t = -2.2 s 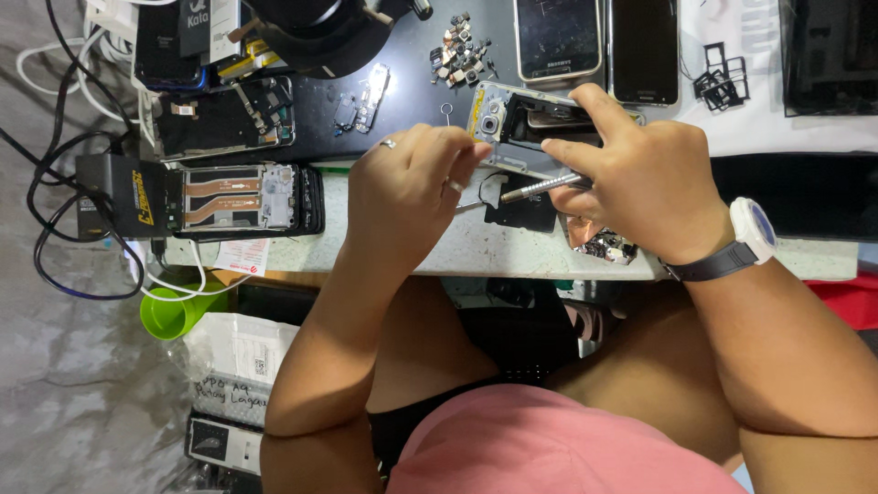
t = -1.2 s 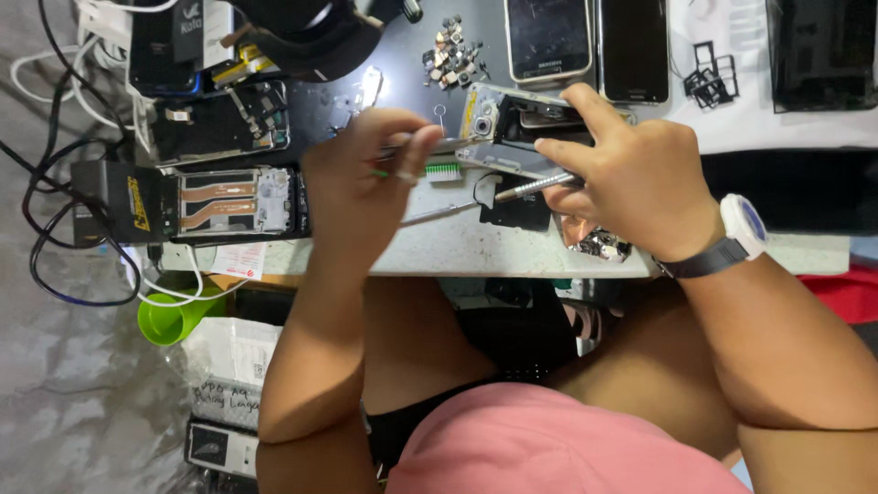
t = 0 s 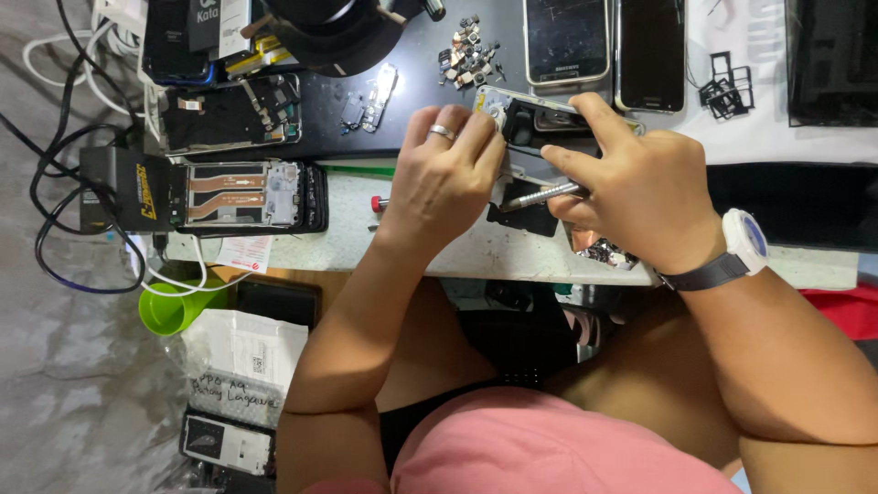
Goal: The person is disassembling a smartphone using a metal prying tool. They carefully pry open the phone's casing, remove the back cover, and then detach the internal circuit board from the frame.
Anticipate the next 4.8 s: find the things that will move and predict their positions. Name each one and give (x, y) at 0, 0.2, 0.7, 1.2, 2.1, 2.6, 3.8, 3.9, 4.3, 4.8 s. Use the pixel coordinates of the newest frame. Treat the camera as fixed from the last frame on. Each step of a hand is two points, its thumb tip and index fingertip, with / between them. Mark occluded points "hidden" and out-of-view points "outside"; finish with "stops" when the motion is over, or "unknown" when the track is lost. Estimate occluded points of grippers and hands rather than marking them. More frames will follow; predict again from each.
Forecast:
metal prying tool: (546, 195) (545, 192) (544, 197) (552, 191) (598, 246) (630, 237) (781, 89) (773, 100) (775, 99) (779, 94)
silver phone housing frame: (560, 139) (560, 137) (557, 144) (549, 117) (613, 134) (632, 129) (622, 110) (613, 119) (633, 106) (634, 103)
phone midframe with blue circuit board: (560, 141) (560, 140) (557, 147) (549, 119) (608, 123) (627, 119) (615, 104) (601, 117) (575, 107) (510, 98)
left hand: (499, 137)/(492, 136) (492, 124)/(490, 126) (471, 106)/(469, 103) (458, 162)/(447, 137) (509, 137)/(513, 81) (493, 130)/(526, 105) (581, 180)/(539, 71) (594, 194)/(548, 65) (596, 173)/(560, 51) (554, 175)/(520, 71)
right hand: (566, 211)/(553, 157) (562, 212)/(552, 157) (563, 214)/(551, 163) (562, 183)/(562, 139) (621, 181)/(596, 170) (646, 161)/(623, 167) (732, 128)/(667, 96) (710, 137)/(655, 117) (730, 102)/(674, 114) (750, 86)/(684, 110)

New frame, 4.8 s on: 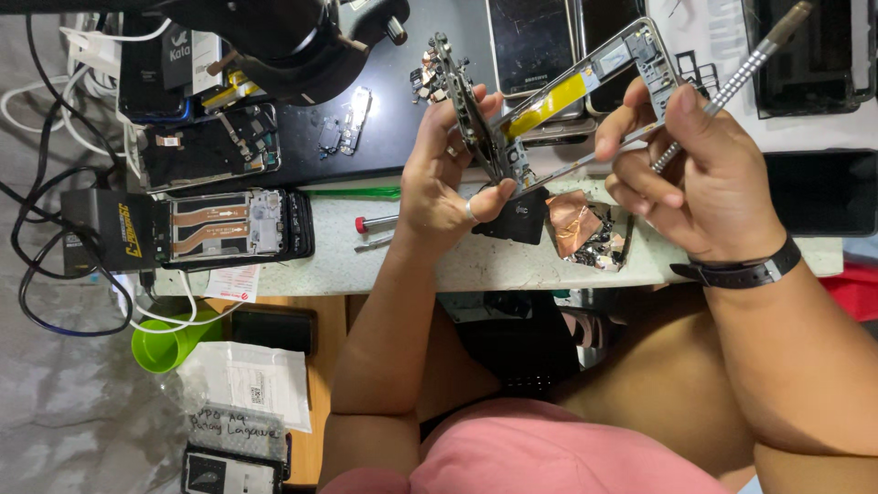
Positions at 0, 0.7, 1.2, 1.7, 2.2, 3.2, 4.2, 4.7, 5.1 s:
metal prying tool: (726, 92) (657, 157) (578, 151) (607, 134) (680, 86) (710, 72) hidden hidden hidden
silver phone housing frame: (590, 110) (575, 111) (509, 116) (543, 121) (633, 116) (664, 86) (804, 46) (847, 34) (837, 38)
phone midframe with blue circuit board: (471, 113) (470, 119) (473, 118) (464, 119) (448, 114) (448, 112) (467, 109) (471, 108) (476, 112)
left hand: (521, 184)/(479, 86) (520, 191)/(485, 91) (528, 202)/(511, 116) (507, 184)/(489, 85) (490, 189)/(483, 91) (491, 178)/(480, 82) (495, 187)/(484, 102) (495, 192)/(488, 107) (496, 197)/(490, 111)
right hand: (698, 86)/(640, 112) (569, 188)/(594, 112) (520, 220)/(514, 112) (539, 211)/(531, 109) (610, 190)/(574, 82) (653, 152)/(633, 51) (847, 24)/(845, 44) (792, 63)/(848, 28) unknown

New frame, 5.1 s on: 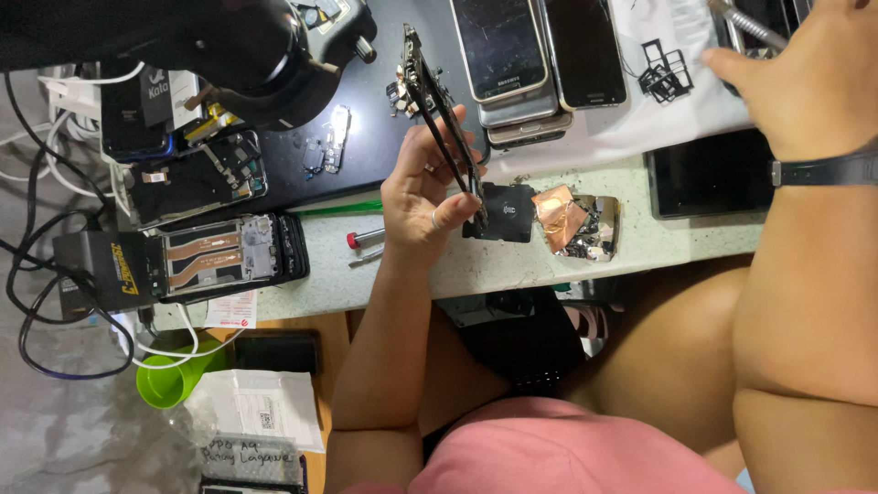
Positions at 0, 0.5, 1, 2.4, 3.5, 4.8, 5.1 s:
metal prying tool: hidden (794, 18) (618, 79) (677, 67) (741, 73) (575, 169) (547, 209)
phone midframe with blue circuit board: (443, 123) (439, 120) (453, 115) (554, 138) (549, 172) (534, 186) (517, 183)
left hand: (470, 206)/(459, 120) (471, 199)/(458, 113) (471, 193)/(433, 83) (468, 153)/(459, 116) (461, 162)/(439, 118) (480, 153)/(471, 124) (474, 156)/(467, 137)

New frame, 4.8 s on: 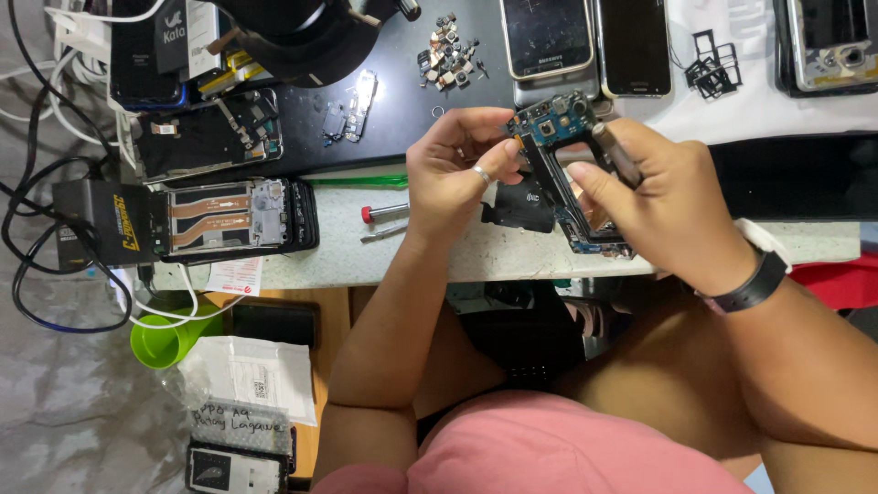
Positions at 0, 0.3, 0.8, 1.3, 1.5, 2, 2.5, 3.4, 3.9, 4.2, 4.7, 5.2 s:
metal prying tool: (620, 159) (586, 199) (538, 244) (547, 230) (553, 230) (549, 216) (624, 141) (765, 52) (694, 71) (694, 70) (678, 74) (670, 78)
phone midframe with blue circuit board: (573, 174) (556, 169) (535, 184) (538, 174) (539, 173) (535, 161) (616, 80) (664, 102) (624, 129) (622, 126) (606, 135) (598, 134)
left hand: (520, 134)/(513, 102) (513, 136)/(507, 115) (507, 141)/(504, 120) (512, 139)/(505, 110) (509, 135)/(501, 109) (506, 128)/(498, 99) (514, 138)/(513, 112) (560, 162)/(554, 161) (547, 106)/(541, 97) (540, 99)/(532, 92) (544, 96)/(544, 55) (545, 80)/(544, 54)
right hand: (575, 170)/(570, 150) (569, 194)/(556, 154) (550, 211)/(533, 166) (560, 200)/(541, 150) (572, 203)/(542, 154) (582, 189)/(547, 144) (654, 116)/(646, 81) (682, 82)/(668, 77) (632, 112)/(618, 108) (628, 115)/(624, 102) (618, 121)/(606, 106) (620, 112)/(607, 115)

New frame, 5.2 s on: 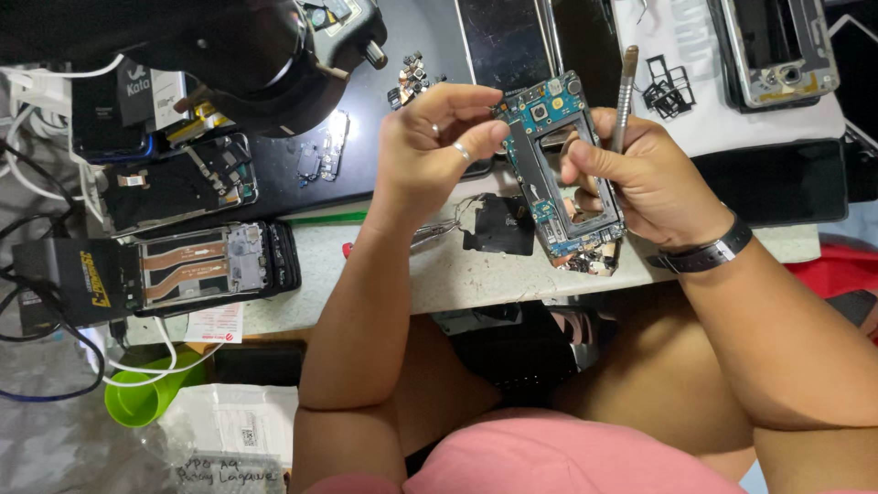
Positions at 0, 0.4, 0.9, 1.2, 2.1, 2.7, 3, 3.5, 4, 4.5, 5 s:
phone midframe with blue circuit board: (562, 165) (561, 172) (561, 174) (564, 177) (565, 182) (561, 183) (562, 183) (564, 186) (559, 185) (555, 184) (562, 184)
left hand: (507, 120)/(503, 95) (506, 121)/(508, 94) (500, 129)/(501, 108) (501, 129)/(502, 108) (501, 129)/(503, 109) (500, 133)/(501, 111) (501, 133)/(502, 111) (503, 136)/(505, 114) (544, 157)/(527, 102) (536, 149)/(522, 107) (535, 145)/(521, 85)
right hand: (580, 143)/(569, 145) (581, 147)/(564, 133) (584, 150)/(564, 136) (587, 149)/(568, 140) (588, 150)/(572, 141) (585, 152)/(571, 137) (585, 153)/(571, 138) (583, 146)/(574, 138) (572, 150)/(564, 144) (566, 154)/(557, 143) (577, 148)/(566, 135)

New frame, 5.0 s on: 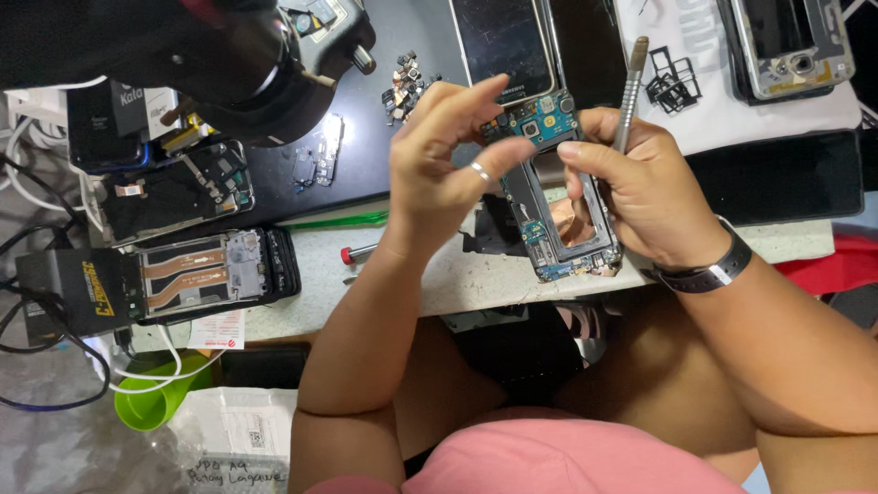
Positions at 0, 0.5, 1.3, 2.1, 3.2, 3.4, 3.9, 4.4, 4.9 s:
metal prying tool: (627, 104) (632, 102) (596, 137) (601, 131) (632, 114) (677, 99) (677, 90) (670, 96) (678, 89)
phone midframe with blue circuit board: (557, 184) (557, 184) (542, 197) (545, 197) (557, 184) (578, 168) (581, 166) (577, 165) (585, 158)
left hand: (526, 146)/(509, 84) (492, 125)/(492, 88) (507, 137)/(500, 128) (510, 134)/(503, 129) (502, 128)/(490, 136) (493, 119)/(492, 121) (478, 90)/(484, 97) (475, 105)/(481, 110) (512, 143)/(507, 142)
right hand: (571, 147)/(560, 133) (572, 148)/(563, 134) (543, 173)/(536, 156) (546, 172)/(537, 158) (570, 149)/(576, 151) (599, 127)/(599, 128) (609, 125)/(601, 125) (601, 126)/(591, 121) (611, 119)/(602, 118)

